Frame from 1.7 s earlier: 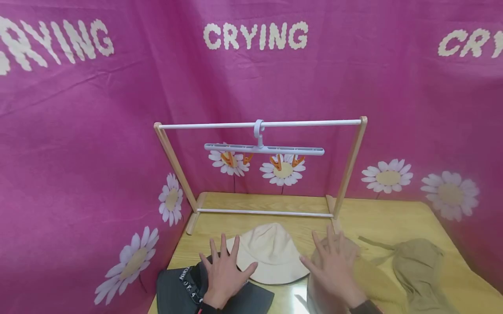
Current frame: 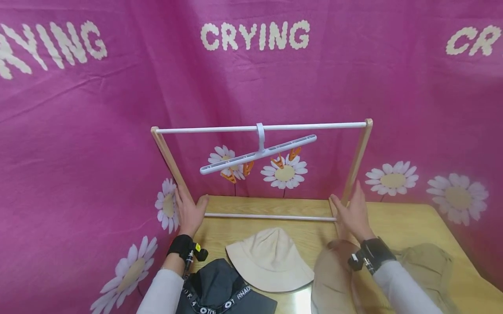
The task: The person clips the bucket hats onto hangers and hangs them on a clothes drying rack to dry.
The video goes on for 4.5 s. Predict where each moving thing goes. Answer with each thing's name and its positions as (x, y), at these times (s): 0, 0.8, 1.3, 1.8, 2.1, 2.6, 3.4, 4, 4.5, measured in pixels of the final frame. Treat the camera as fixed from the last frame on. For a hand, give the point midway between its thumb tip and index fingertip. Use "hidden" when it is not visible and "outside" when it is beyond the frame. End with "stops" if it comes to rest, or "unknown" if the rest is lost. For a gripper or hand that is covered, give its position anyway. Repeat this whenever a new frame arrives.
wooden drying rack with white rails: (267, 127) (267, 129) (267, 129) (274, 129) (281, 128) (288, 127) (299, 128) (306, 127) (313, 128)
left hand: (200, 188) (187, 176) (187, 179) (191, 179) (197, 178) (202, 177) (212, 177) (217, 177) (222, 179)
right hand: (344, 186) (344, 175) (346, 170) (351, 173) (357, 178) (365, 176) (378, 178) (384, 175) (388, 178)

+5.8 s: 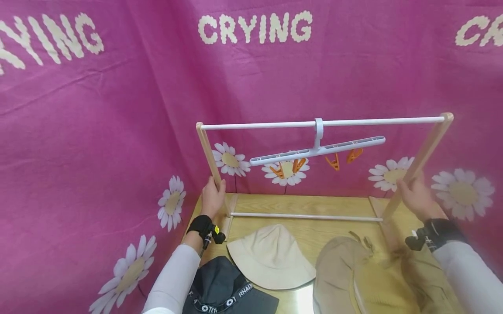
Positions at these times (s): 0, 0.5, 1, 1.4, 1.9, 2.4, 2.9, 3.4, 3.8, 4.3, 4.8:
pale blue hanger with orange clips: (317, 151) (317, 151) (317, 151) (317, 151) (317, 151) (305, 154) (294, 154) (292, 156) (292, 153) (291, 151) (295, 153)
left hand: (226, 180) (230, 193) (244, 222) (247, 237) (245, 247) (245, 246) (238, 238) (239, 241) (239, 241) stops
right hand: (399, 173) (393, 181) (336, 184) (295, 174) (285, 160) (274, 158) (269, 158) (266, 160) (268, 163) (269, 167) (272, 168)

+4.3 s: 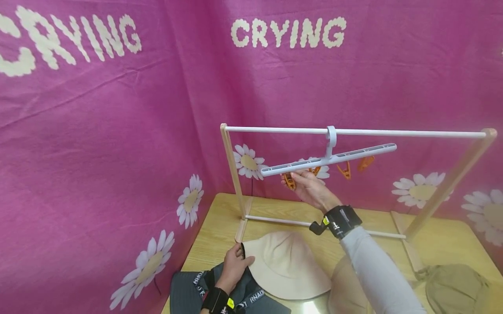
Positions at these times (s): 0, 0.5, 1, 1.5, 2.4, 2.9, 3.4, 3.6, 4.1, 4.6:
cream bucket hat: (287, 265) (288, 266) (290, 265) (291, 264) (295, 255) (293, 237) (294, 231) (294, 229) stops
left hand: (255, 246) (257, 247) (259, 246) (265, 244) (273, 224) (279, 211) (282, 206) stops

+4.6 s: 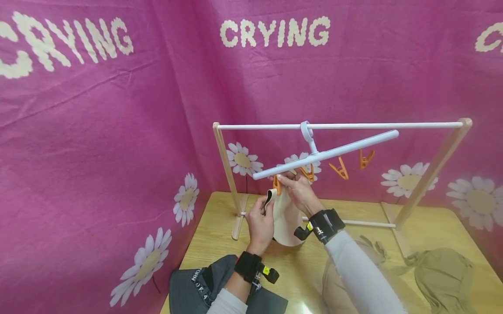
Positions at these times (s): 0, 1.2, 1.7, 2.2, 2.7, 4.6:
pale blue hanger with orange clips: (316, 157) (309, 150) (311, 152) (308, 156) (308, 156) (301, 158)
cream bucket hat: (286, 216) (282, 199) stops
dark gray bucket hat with lettered band: (215, 281) (215, 281) (215, 281) (215, 281) (226, 272) hidden
left hand: (276, 197) (268, 204) (236, 239) (197, 268) (186, 286) unknown
right hand: (282, 170) (290, 180) (299, 169) (297, 163) (300, 162) (291, 166)

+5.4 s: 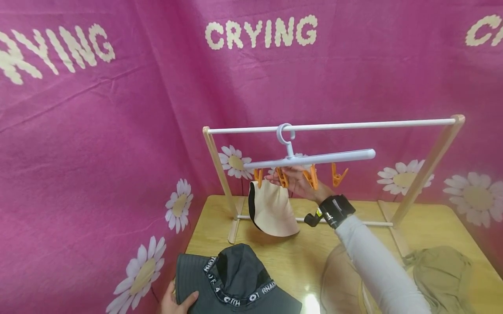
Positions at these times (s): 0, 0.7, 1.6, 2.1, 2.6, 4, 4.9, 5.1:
dark gray bucket hat with lettered band: (237, 281) (244, 278) (256, 268) (266, 258) (276, 249) (292, 230) (294, 227) (294, 224)
left hand: (198, 281) (208, 272) (225, 254) (238, 246) (251, 238) (277, 218) (279, 214) (280, 213)

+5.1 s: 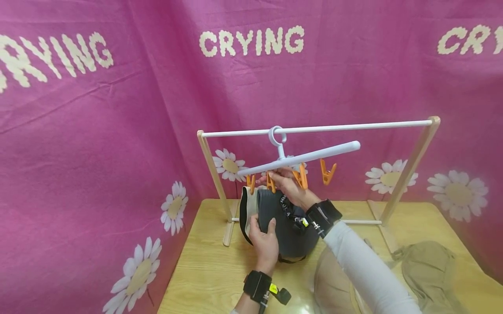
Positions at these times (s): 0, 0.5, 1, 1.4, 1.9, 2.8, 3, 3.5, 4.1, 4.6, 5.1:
dark gray bucket hat with lettered band: (286, 222) (286, 217) (288, 215) (289, 215) (288, 209) (295, 212) stops
left hand: (273, 213) (273, 203) (276, 201) (279, 202) (276, 196) (299, 176) (306, 177) (310, 177) (305, 177) (303, 178) (297, 177)
right hand: (269, 172) (269, 172) (271, 171) (276, 170) (289, 177) (350, 218) (360, 229) (366, 245) (353, 253) (349, 251) (339, 243)

